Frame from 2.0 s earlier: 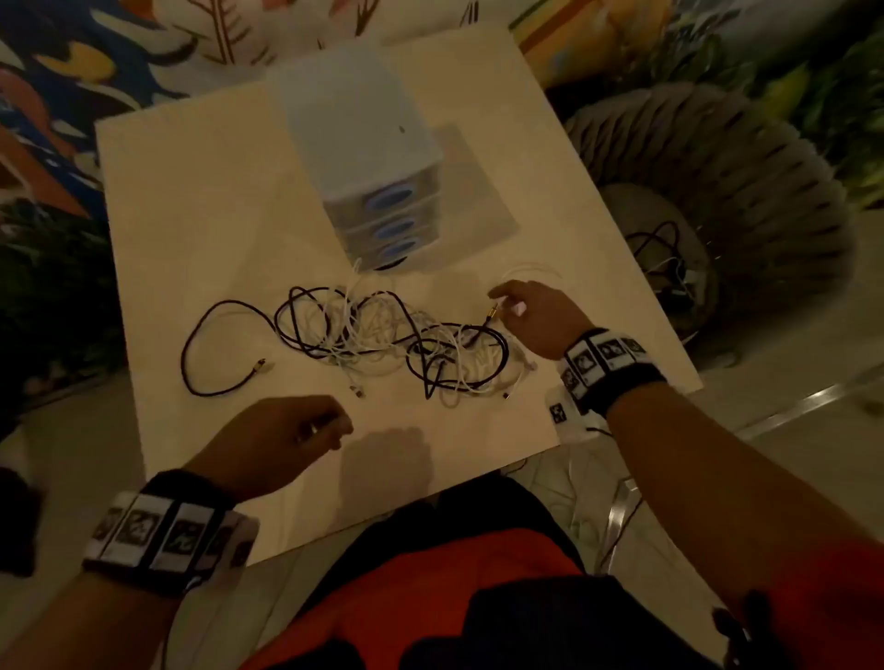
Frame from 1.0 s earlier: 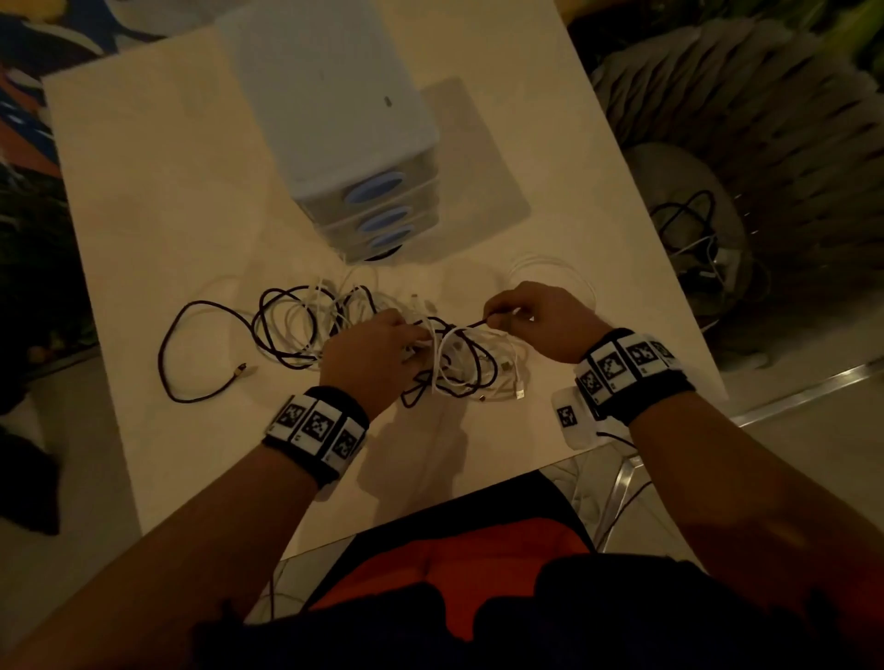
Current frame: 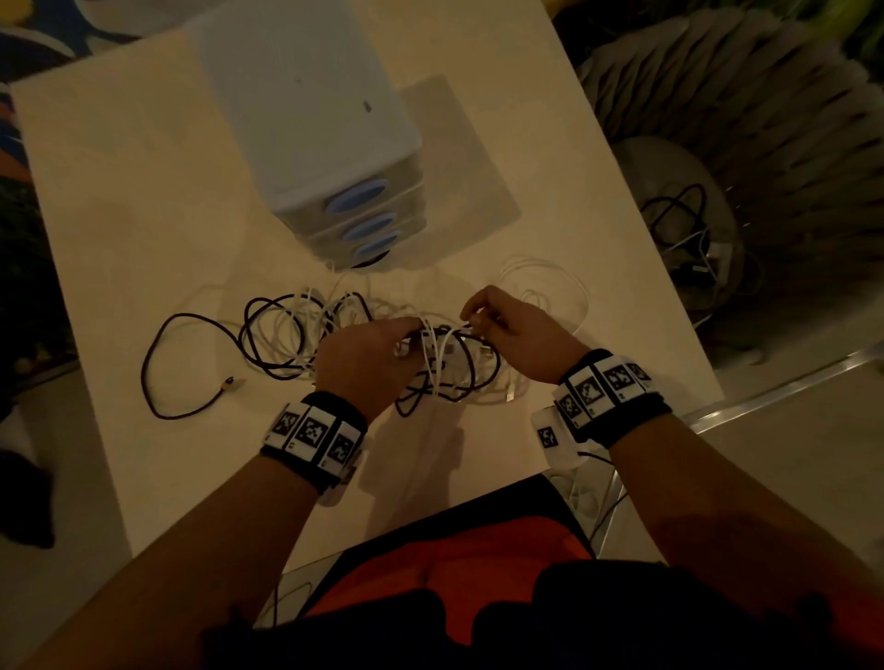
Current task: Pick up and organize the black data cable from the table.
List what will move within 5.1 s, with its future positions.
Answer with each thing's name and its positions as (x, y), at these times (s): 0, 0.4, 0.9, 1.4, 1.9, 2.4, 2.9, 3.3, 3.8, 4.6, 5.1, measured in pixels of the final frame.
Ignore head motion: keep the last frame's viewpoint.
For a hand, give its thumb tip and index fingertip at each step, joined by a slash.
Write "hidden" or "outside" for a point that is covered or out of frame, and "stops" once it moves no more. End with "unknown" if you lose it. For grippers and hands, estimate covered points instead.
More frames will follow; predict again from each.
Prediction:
black data cable: (431, 338) (426, 334) (410, 331) (396, 324) (383, 331) (369, 340) (385, 333) (413, 348) (424, 341) (426, 341) (402, 344)
tangle of white cables: (435, 348) (436, 348) (421, 352) (423, 351) (398, 360) (405, 360) (398, 372) (410, 357) (433, 352) (447, 351) (436, 350)
left hand: (427, 346)/(425, 331) (421, 332)/(421, 328) (400, 331)/(404, 314) (392, 320)/(393, 308) (369, 321)/(378, 315) (311, 304)/(317, 316) (375, 290)/(379, 282) (417, 354)/(415, 325) (430, 340)/(433, 335) (418, 319)/(427, 332) (389, 297)/(390, 302)
right hand: (475, 315)/(467, 321) (459, 335)/(453, 321) (442, 325)/(436, 297) (458, 322)/(457, 279) (400, 366)/(406, 344) (443, 354)/(441, 341) (417, 326)/(409, 322) (439, 297)/(435, 299) (429, 292)/(424, 296) (438, 358)/(446, 346) (442, 360)/(447, 354)

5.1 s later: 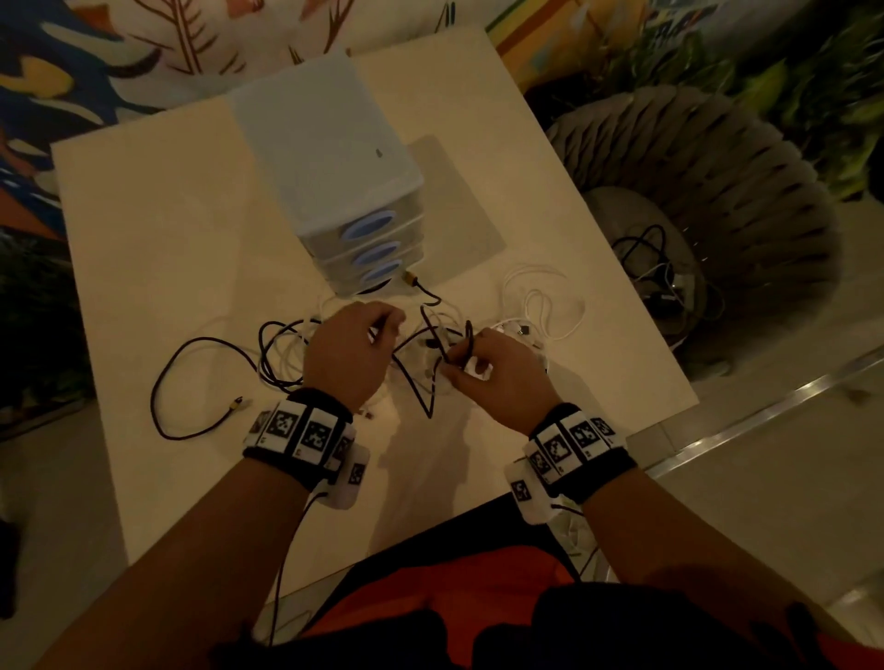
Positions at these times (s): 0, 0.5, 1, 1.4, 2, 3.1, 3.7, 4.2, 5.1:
black data cable: (407, 352) (434, 338) (417, 315) (402, 336) (388, 343) (410, 345) (402, 333) (399, 341) (452, 346)
tangle of white cables: (442, 345) (438, 341) (438, 336) (422, 344) (430, 353) (424, 345) (427, 348) (421, 347) (449, 353)
left hand: (396, 310)/(396, 316) (426, 351)/(435, 323) (415, 289)/(412, 282) (372, 276)/(377, 265) (345, 308)/(345, 313) (406, 348)/(410, 337) (397, 342)/(378, 342) (397, 359)/(380, 357) (443, 342)/(434, 350)
right hand: (444, 365)/(448, 361) (460, 353)/(456, 339) (463, 343)/(466, 322) (488, 354)/(498, 322) (457, 351)/(457, 357) (435, 349)/(436, 336) (498, 274)/(503, 293) (439, 307)/(433, 327) (575, 318)/(584, 336)

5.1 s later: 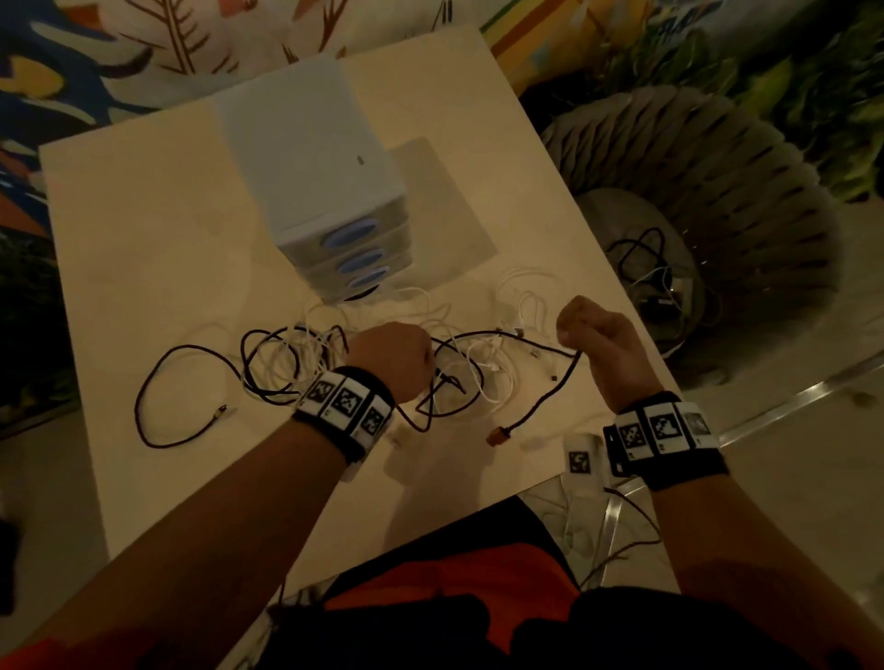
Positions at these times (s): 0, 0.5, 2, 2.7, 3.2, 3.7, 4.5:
black data cable: (437, 356) (440, 345) (400, 342) (384, 324) (370, 331) (387, 324) (389, 316)
tangle of white cables: (435, 362) (440, 356) (413, 344) (396, 346) (396, 346) (405, 341) (411, 345)
left hand: (429, 352)/(421, 358) (444, 343)/(426, 344) (416, 321)/(410, 318) (365, 305)/(368, 301) (321, 285)/(329, 285) (412, 323)/(402, 320) (371, 275)/(382, 298)
right hand: (561, 331)/(569, 349) (533, 365)/(547, 369) (425, 312)/(417, 322) (470, 293)/(476, 306) (435, 328)/(438, 326) (417, 293)/(419, 294) (441, 342)/(445, 340)

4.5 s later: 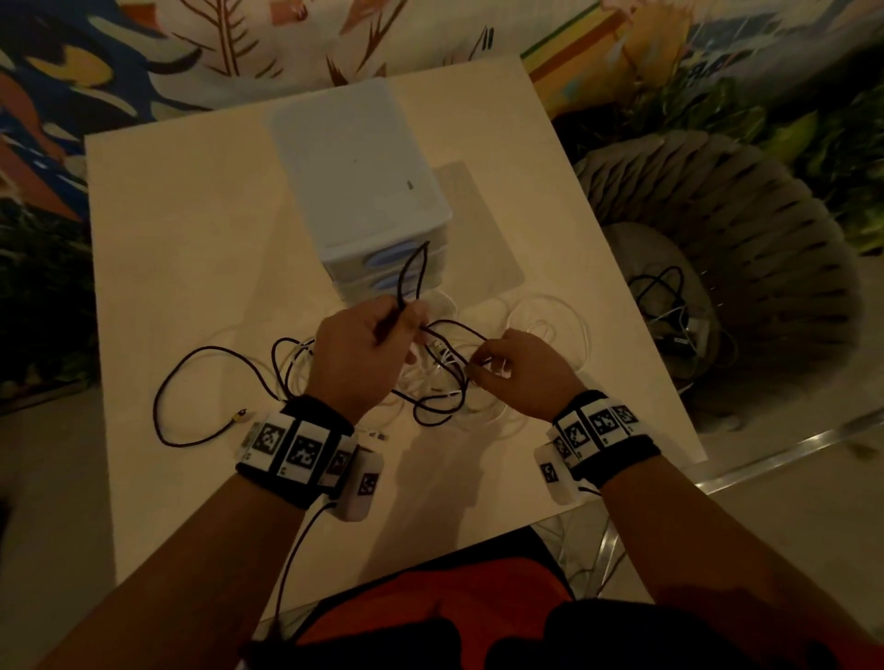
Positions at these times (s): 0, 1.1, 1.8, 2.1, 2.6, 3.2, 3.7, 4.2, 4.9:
black data cable: (421, 338) (431, 336) (426, 360) (404, 336) (369, 367) (380, 384) (368, 377) stops
tangle of white cables: (435, 366) (432, 364) (412, 372) (417, 375) (377, 381) (388, 375) (376, 372) (382, 364) (386, 367)
left hand: (413, 300)/(420, 322) (465, 375)/(455, 367) (423, 401)/(430, 397) (390, 337)/(402, 348) (344, 337)/(350, 332) (367, 362)/(364, 384) (340, 339)/(356, 360) (326, 331)/(335, 342) (335, 339)/(340, 351)
right hand: (468, 367)/(471, 365) (489, 334)/(493, 330) (534, 329)/(518, 329) (512, 352)/(519, 326) (407, 336)/(407, 348) (426, 399)/(418, 405) (388, 402)/(375, 371) (382, 417)/(398, 406) (393, 412)/(399, 404)

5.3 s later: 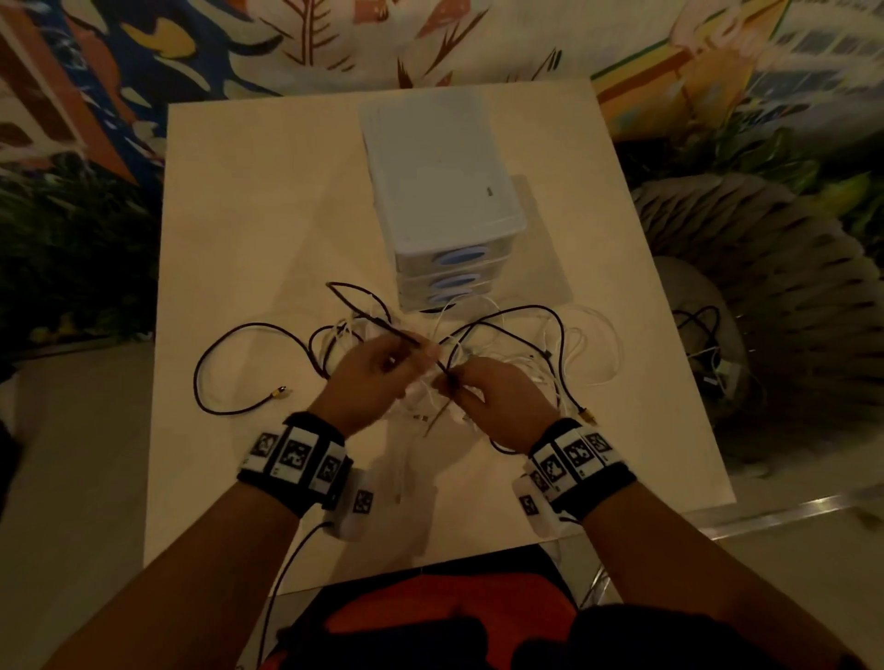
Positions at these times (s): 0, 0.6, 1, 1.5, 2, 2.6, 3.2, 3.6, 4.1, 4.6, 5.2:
black data cable: (421, 348) (455, 328) (446, 311) (394, 305) (390, 307) (393, 304) (440, 286) (383, 267) (353, 291) (376, 246) (512, 338)
tangle of white cables: (442, 370) (452, 370) (463, 377) (461, 370) (464, 376) (466, 379) (462, 373) (442, 375) stops
left hand: (430, 342)/(434, 349) (457, 361)/(461, 351) (465, 342)/(453, 328) (383, 286)/(396, 292) (416, 307)/(439, 314) (427, 312)/(435, 306) (432, 335)/(439, 340) (366, 396)/(366, 376) (319, 320)/(293, 308) (366, 236)/(373, 253) (509, 343)/(519, 323)
right hand: (444, 386)/(439, 385) (443, 371)/(446, 376) (456, 355)/(452, 363) (491, 364)/(482, 358) (491, 368)/(479, 360) (485, 369)/(483, 375) (514, 345)/(499, 352) (547, 325)/(534, 331) (641, 304)/(634, 339) (584, 356)/(587, 367) (444, 347)/(433, 343)

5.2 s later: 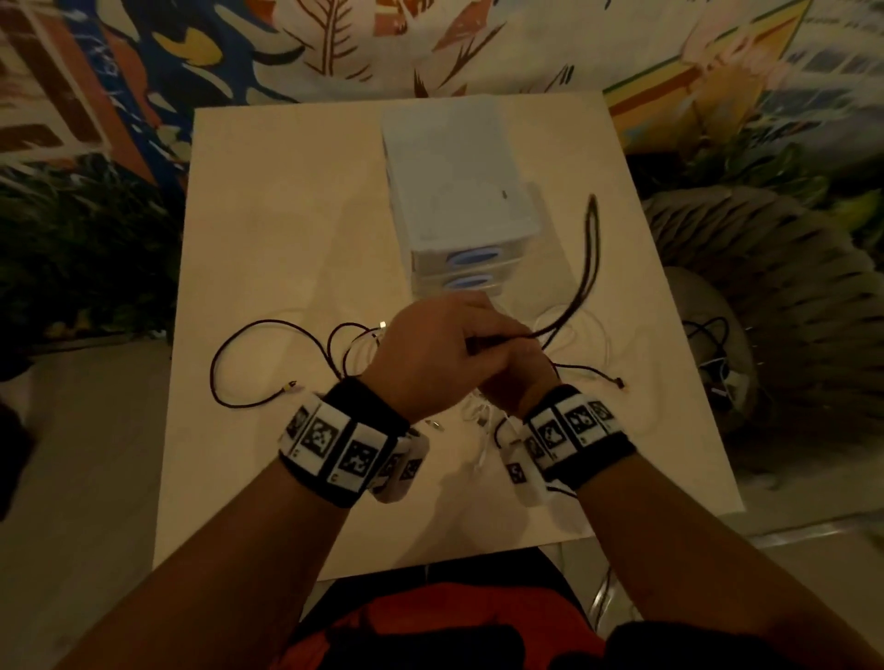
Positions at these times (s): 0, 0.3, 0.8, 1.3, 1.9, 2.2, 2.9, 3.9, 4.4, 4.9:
black data cable: (525, 334) (462, 333) (449, 333) (444, 341) (420, 333) (423, 364) (440, 352) (418, 294) (417, 296) (395, 310)
tangle of white cables: (477, 407) (464, 383) (467, 380) (467, 381) (459, 382) (459, 381) (466, 381) (463, 376) (465, 375) (471, 388)
left hand: (523, 338)/(533, 319) (384, 334)/(389, 345) (408, 335)/(415, 338) (426, 332)/(427, 359) (369, 287)/(388, 320) (348, 295)/(341, 283) (426, 366)/(424, 361) (375, 279)/(384, 256) (334, 240)/(344, 249) (432, 333)/(444, 308)
right hand: (457, 343)/(447, 340) (509, 300)/(496, 313) (514, 294)/(499, 308) (513, 279)/(503, 296) (467, 305)/(476, 307) (484, 297)/(489, 300) (500, 301)/(505, 302) (450, 329)/(450, 327) (453, 336)/(456, 349) (442, 332)/(444, 344)

